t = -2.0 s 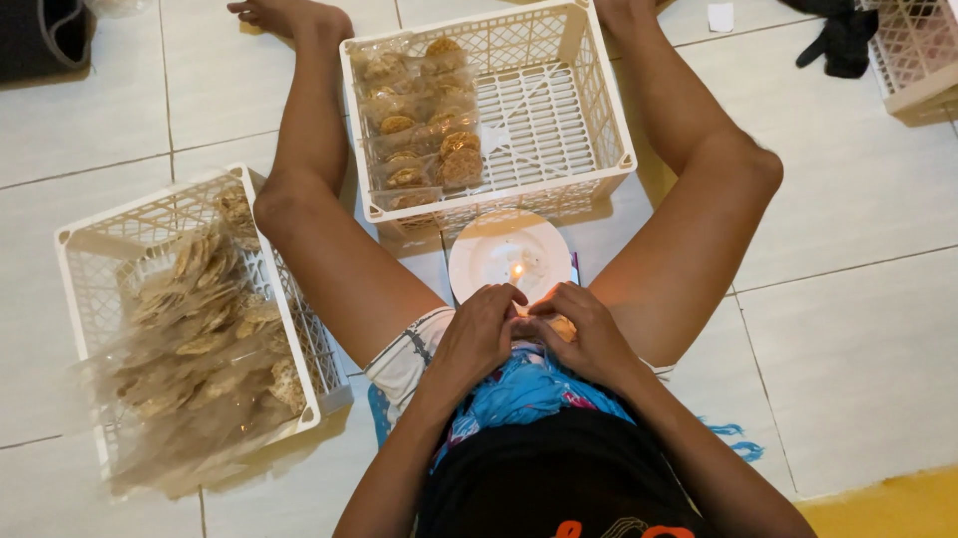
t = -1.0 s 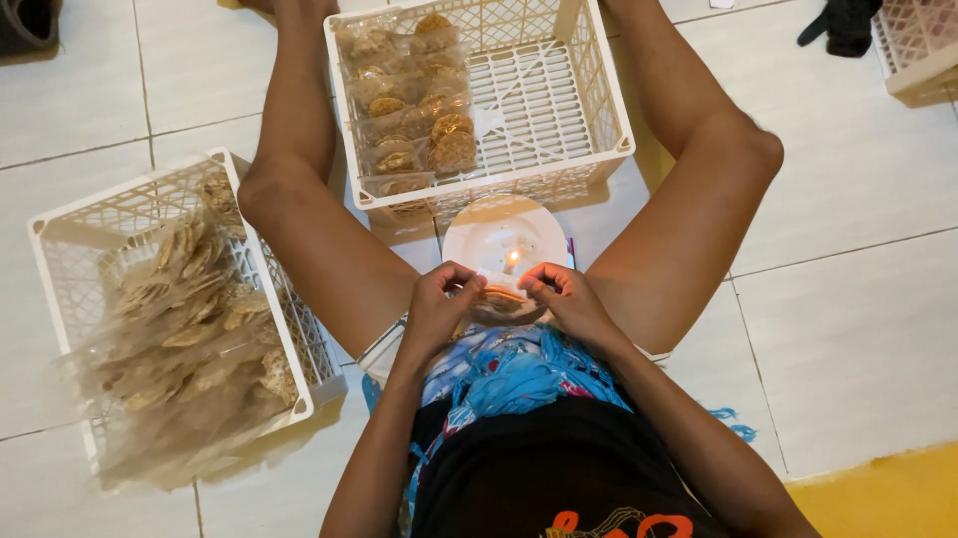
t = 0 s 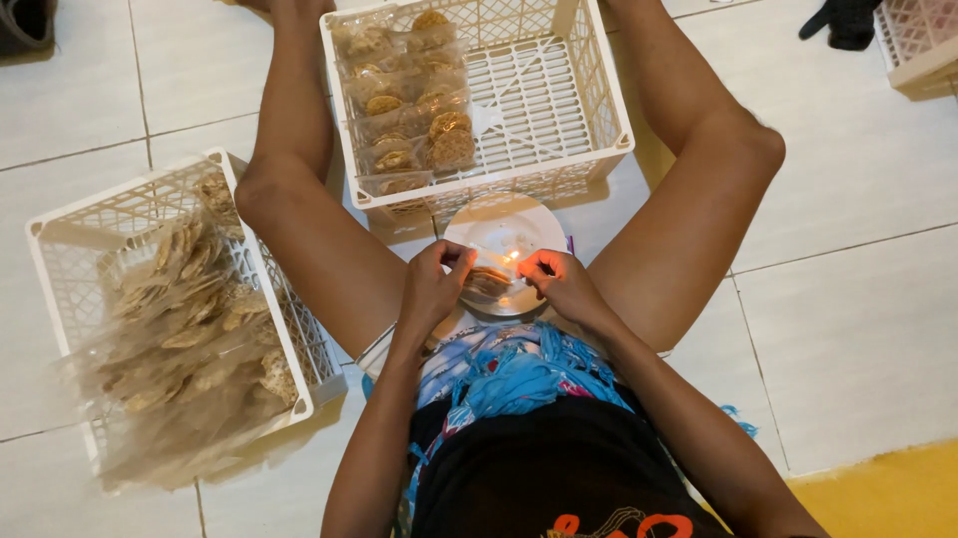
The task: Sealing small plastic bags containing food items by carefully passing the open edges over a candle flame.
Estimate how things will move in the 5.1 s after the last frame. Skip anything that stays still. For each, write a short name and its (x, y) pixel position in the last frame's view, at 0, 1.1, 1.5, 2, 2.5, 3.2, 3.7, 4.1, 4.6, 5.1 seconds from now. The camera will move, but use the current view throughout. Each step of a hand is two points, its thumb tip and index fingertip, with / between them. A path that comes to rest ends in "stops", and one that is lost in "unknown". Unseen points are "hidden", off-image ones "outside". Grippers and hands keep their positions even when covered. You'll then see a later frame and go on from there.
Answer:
small clear bag of round crackers: (489, 279) (513, 287) (523, 291) (536, 300) (524, 316) (518, 319) stops
left hand: (474, 256)/(470, 260) (494, 262)/(489, 266) (505, 270)/(499, 272) (518, 281)/(516, 284) (513, 307)/(508, 308) (509, 312)/(505, 313) (507, 307)/(504, 310) (504, 308)/(500, 313) (499, 306)/(493, 311) (494, 303)/(493, 310)
right hand: (522, 270)/(525, 285) (548, 276)/(549, 291) (559, 284)/(560, 300) (574, 300)/(577, 316) (551, 313)/(544, 296) (537, 286)/(532, 237) (518, 306)/(511, 282) (520, 311)/(516, 278) (527, 314)/(528, 272) (539, 309)/(545, 286)

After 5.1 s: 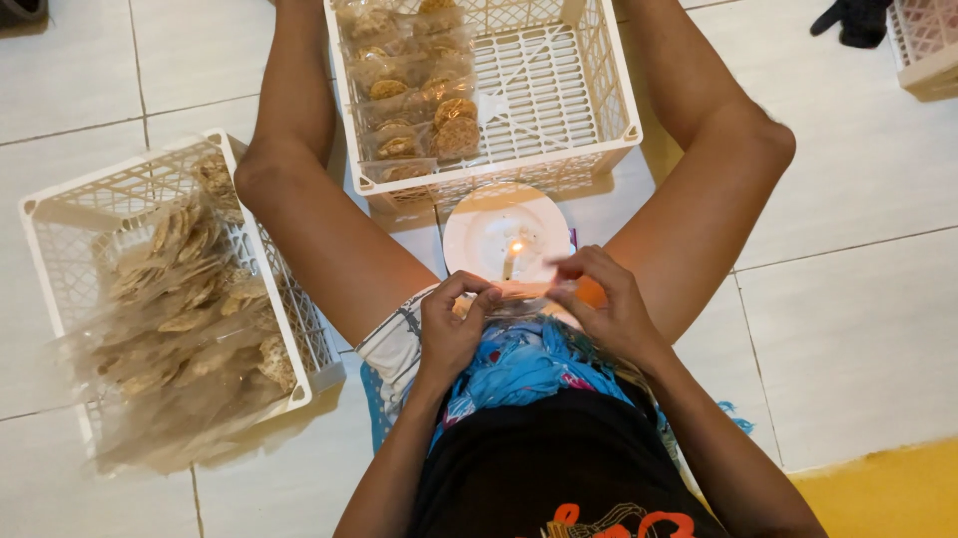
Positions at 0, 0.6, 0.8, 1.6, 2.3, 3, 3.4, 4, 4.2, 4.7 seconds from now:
left hand: (498, 289)/(497, 296) (493, 294)/(480, 276) (518, 312)/(513, 291) (526, 302)/(517, 306) (522, 297)/(522, 303) (517, 283)/(515, 286) (514, 282)/(515, 282) (512, 277)/(510, 280) stops
right hand: (544, 297)/(551, 273) (536, 300)/(535, 302) (530, 304)/(530, 309) (535, 301)/(538, 303) (534, 302)/(529, 287) (532, 278)/(529, 290) (519, 292)/(518, 294) (530, 267)/(527, 274) (529, 263)/(527, 269) (526, 260)/(526, 267)

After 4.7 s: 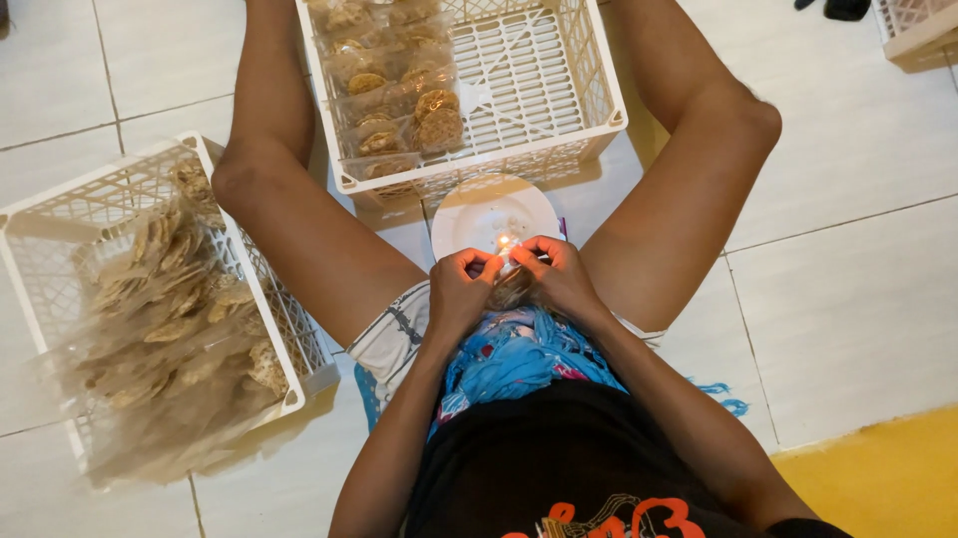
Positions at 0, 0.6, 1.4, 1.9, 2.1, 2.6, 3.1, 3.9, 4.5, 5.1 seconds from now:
small clear bag of round crackers: (509, 284) (507, 289) (510, 290) (484, 274) (479, 271) (486, 269) (513, 270) (527, 283) (512, 289) (511, 293)
left hand: (496, 264)/(497, 270) (492, 278)/(492, 282) (504, 285)/(497, 275) (456, 268)/(456, 265) (452, 266)/(449, 255) (454, 254)/(435, 243) (474, 245)/(456, 234) (504, 273)/(491, 248) (499, 281)/(503, 280) (500, 285)/(505, 284)
right hand: (517, 249)/(517, 255) (508, 266)/(510, 271) (517, 262)/(516, 268) (514, 260)/(516, 256) (514, 255)/(516, 251) (522, 246)/(528, 243) (551, 248)/(551, 243) (574, 270)/(577, 267) (524, 280)/(523, 274) (516, 288)/(517, 269)

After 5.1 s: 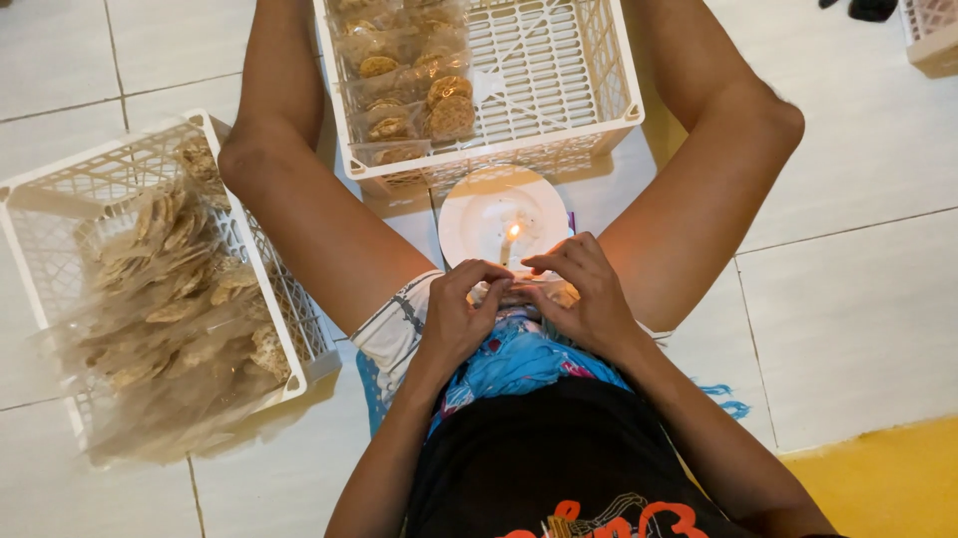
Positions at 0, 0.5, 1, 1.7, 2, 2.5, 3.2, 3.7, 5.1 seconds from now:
small clear bag of round crackers: (519, 290) (518, 287) (523, 283) (538, 299) (537, 293) (534, 291) (531, 286) (524, 289) (585, 72)
left hand: (508, 282)/(513, 281) (502, 281)/(509, 279) (495, 276)/(499, 276) (513, 295)/(516, 296) (519, 309)/(518, 287) (520, 293)/(521, 281) (496, 286)/(512, 274) (499, 273)/(508, 273) (498, 61)/(518, 32)
right hand: (525, 285)/(526, 266) (536, 283)/(538, 282) (553, 274)/(552, 269) (535, 297)/(533, 285) (537, 289)/(530, 289) (537, 289)/(540, 290) (544, 283)/(547, 267) (538, 290)/(540, 272) (559, 88)/(571, 61)

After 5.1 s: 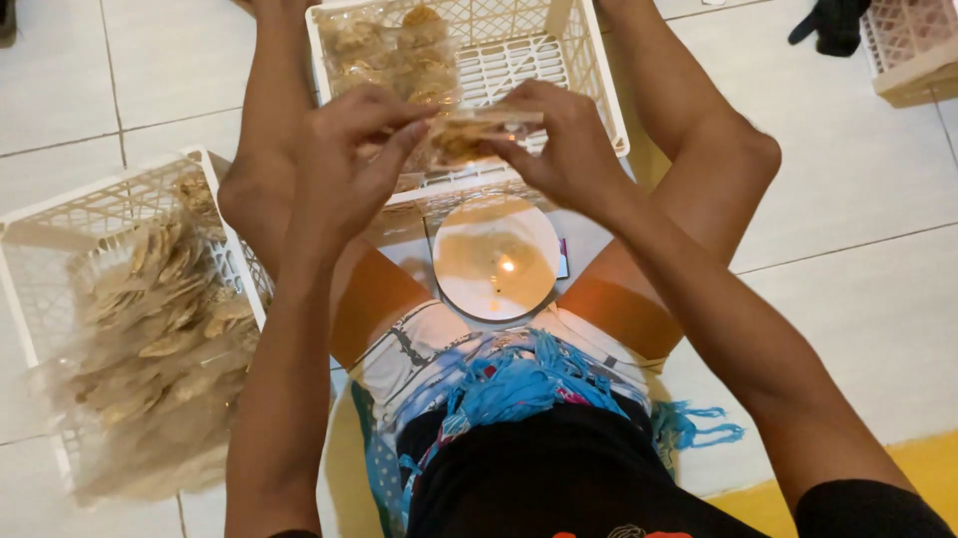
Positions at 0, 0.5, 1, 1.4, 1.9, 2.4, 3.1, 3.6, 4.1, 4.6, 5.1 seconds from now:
small clear bag of round crackers: (467, 138) (454, 175) (470, 189) (474, 195) (519, 186) (385, 182) stops
small clear bag of round crackers: (228, 317) (228, 317) (228, 317) (228, 317) (228, 317) (228, 317) (479, 200) (470, 209) (466, 251) (495, 344) (492, 327)
left hand: (423, 130)/(436, 108) (424, 173)/(429, 163) (447, 197)/(446, 192) (457, 205)/(449, 195) (520, 208)/(512, 186) (504, 224)/(521, 205) (438, 234)/(459, 211) (441, 218)/(448, 208) (457, 259)/(448, 259) (474, 349)/(465, 349) (471, 352)/(468, 350)
right hand: (482, 145)/(489, 123) (481, 183)/(472, 168) (483, 206)/(482, 189) (498, 214)/(505, 183) (516, 203)/(515, 170) (525, 234)/(520, 196) (481, 234)/(504, 245) (494, 227)/(493, 243) (535, 250)/(524, 258) (541, 339)/(530, 343) (530, 337)/(530, 329)

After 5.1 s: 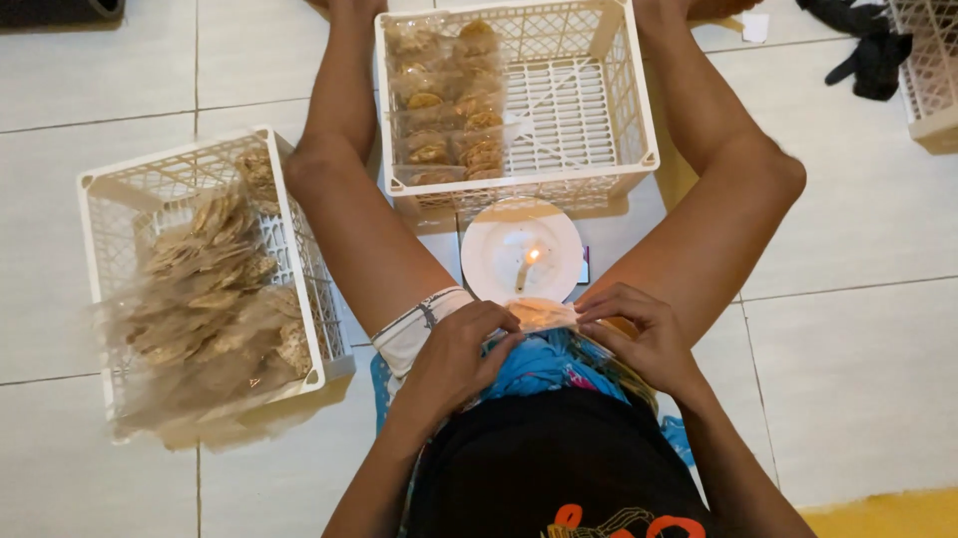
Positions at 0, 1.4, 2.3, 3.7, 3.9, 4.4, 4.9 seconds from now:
small clear bag of round crackers: (540, 315) (513, 278) (505, 294) (512, 302) stops
left hand: (515, 339)/(512, 337) (490, 288)/(489, 280) (506, 298)/(508, 296) (493, 304)/(497, 316) (494, 305)/(493, 316) (490, 301)/(490, 315) (487, 301)/(489, 312)
right hand: (579, 331)/(580, 322) (547, 279)/(550, 270) (512, 292)/(513, 290) (537, 303)/(547, 309) (542, 303)/(552, 308) (545, 299)/(556, 301) (550, 299)/(560, 302)

